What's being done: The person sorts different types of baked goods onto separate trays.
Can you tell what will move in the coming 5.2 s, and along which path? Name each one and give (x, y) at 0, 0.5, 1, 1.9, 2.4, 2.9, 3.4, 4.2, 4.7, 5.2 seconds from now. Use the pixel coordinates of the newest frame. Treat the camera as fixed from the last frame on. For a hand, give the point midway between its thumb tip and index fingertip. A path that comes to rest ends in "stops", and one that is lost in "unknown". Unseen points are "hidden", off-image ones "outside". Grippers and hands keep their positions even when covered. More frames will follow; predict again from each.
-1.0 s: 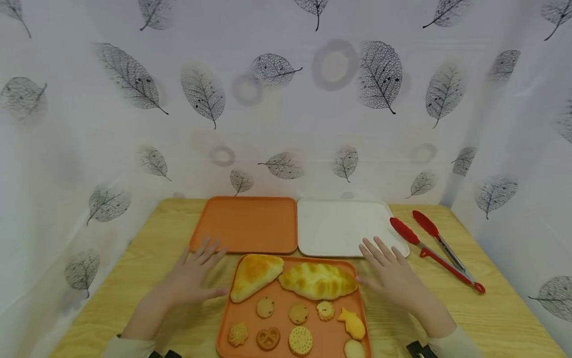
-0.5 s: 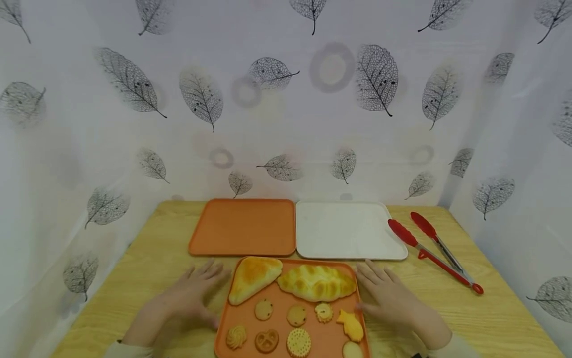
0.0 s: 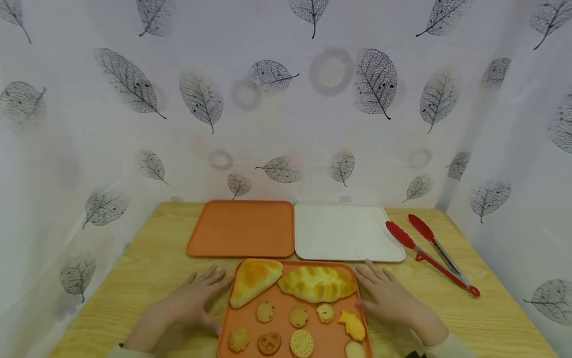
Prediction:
red-tipped metal tongs: (433, 258) (433, 258) (433, 258) (433, 258) (431, 251) (432, 250) (436, 239) (403, 237) (382, 258) (379, 267)
right hand: (353, 287) (356, 282) (392, 248) (427, 244) (428, 248) (432, 246) (430, 235) (395, 238) (377, 260) (373, 270)

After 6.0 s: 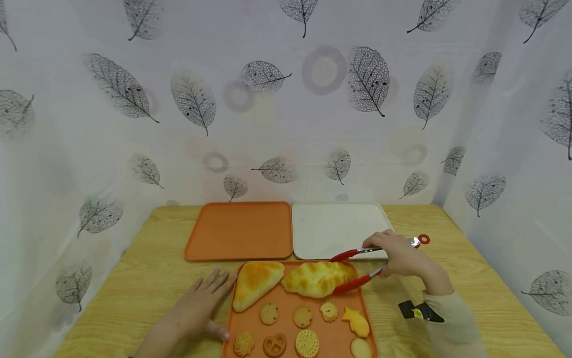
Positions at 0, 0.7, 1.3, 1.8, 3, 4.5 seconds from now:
red-tipped metal tongs: (374, 262) (384, 247) (368, 238) (340, 229) (298, 212) (313, 209)
long ridged croissant: (318, 278) (327, 250) (312, 238) (290, 230) (258, 216) (256, 214)
right hand: (371, 264) (386, 247) (368, 240) (340, 229) (298, 211) (312, 209)

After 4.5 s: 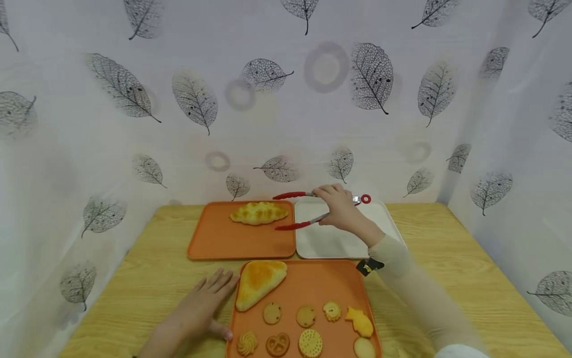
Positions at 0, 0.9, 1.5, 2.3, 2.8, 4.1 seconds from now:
red-tipped metal tongs: (316, 208) (313, 255) (308, 257) (315, 255) (324, 251) (284, 211)
triangular bread: (259, 281) (259, 281) (258, 281) (263, 280) (272, 273) (231, 225)
right hand: (314, 208) (313, 254) (307, 259) (314, 258) (324, 253) (281, 213)

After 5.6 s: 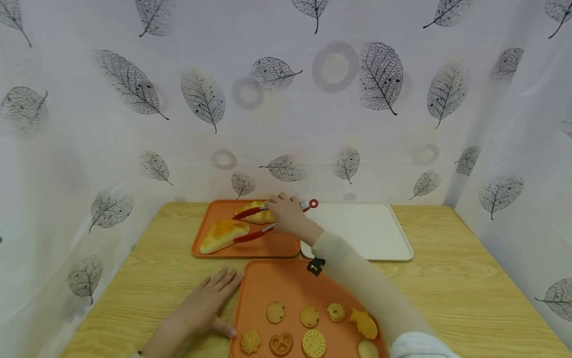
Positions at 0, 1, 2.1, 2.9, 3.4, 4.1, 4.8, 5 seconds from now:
red-tipped metal tongs: (270, 218) (339, 232) (395, 291) (387, 305) (385, 301) (390, 267) (401, 233) (403, 230)
small scalloped cookie: (336, 312) (336, 312) (336, 312) (336, 312) (335, 309) (340, 266) (357, 223) (361, 218)
right hand: (267, 219) (339, 235) (394, 293) (383, 310) (382, 303) (387, 270) (398, 236) (400, 231)

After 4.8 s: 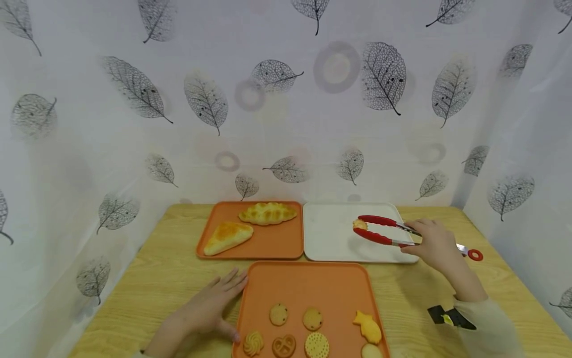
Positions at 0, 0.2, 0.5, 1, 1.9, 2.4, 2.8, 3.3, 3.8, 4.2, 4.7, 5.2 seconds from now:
red-tipped metal tongs: (406, 235) (408, 231) (412, 228) (415, 225) (416, 224) (421, 230) (426, 243) (426, 264) (423, 295) (421, 310) (414, 304) (413, 302)
small scalloped cookie: (360, 225) (364, 219) (373, 215) (379, 212) stops
fish-shaped cookie: (368, 327) (368, 327) (368, 327) (368, 327) (368, 327) (368, 327) (368, 327) (368, 327) (368, 327) (368, 327) (358, 314) (357, 310)
right hand: (403, 238) (405, 233) (411, 229) (414, 226) (416, 224) (419, 230) (423, 246) (422, 268) (421, 297) (420, 313) (410, 309) (409, 306)

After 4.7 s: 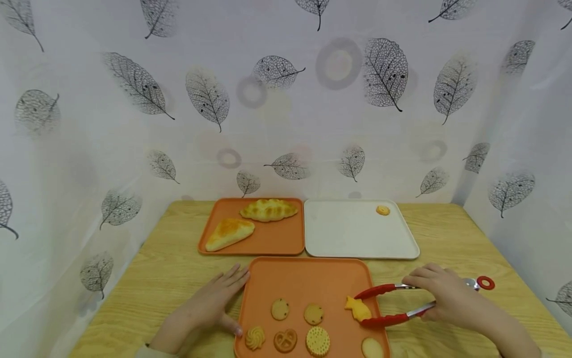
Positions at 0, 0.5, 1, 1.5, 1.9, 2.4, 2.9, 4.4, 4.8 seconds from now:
red-tipped metal tongs: (414, 299) (413, 297) (421, 278) (437, 250) (442, 247) (444, 246) (444, 245) (375, 283) (366, 290)
fish-shaped cookie: (359, 309) (358, 305) (365, 279) (382, 244) (391, 237) stops
right hand: (411, 304) (409, 301) (420, 282) (437, 255) (441, 249) (443, 248) (444, 248) (374, 284) (364, 293)

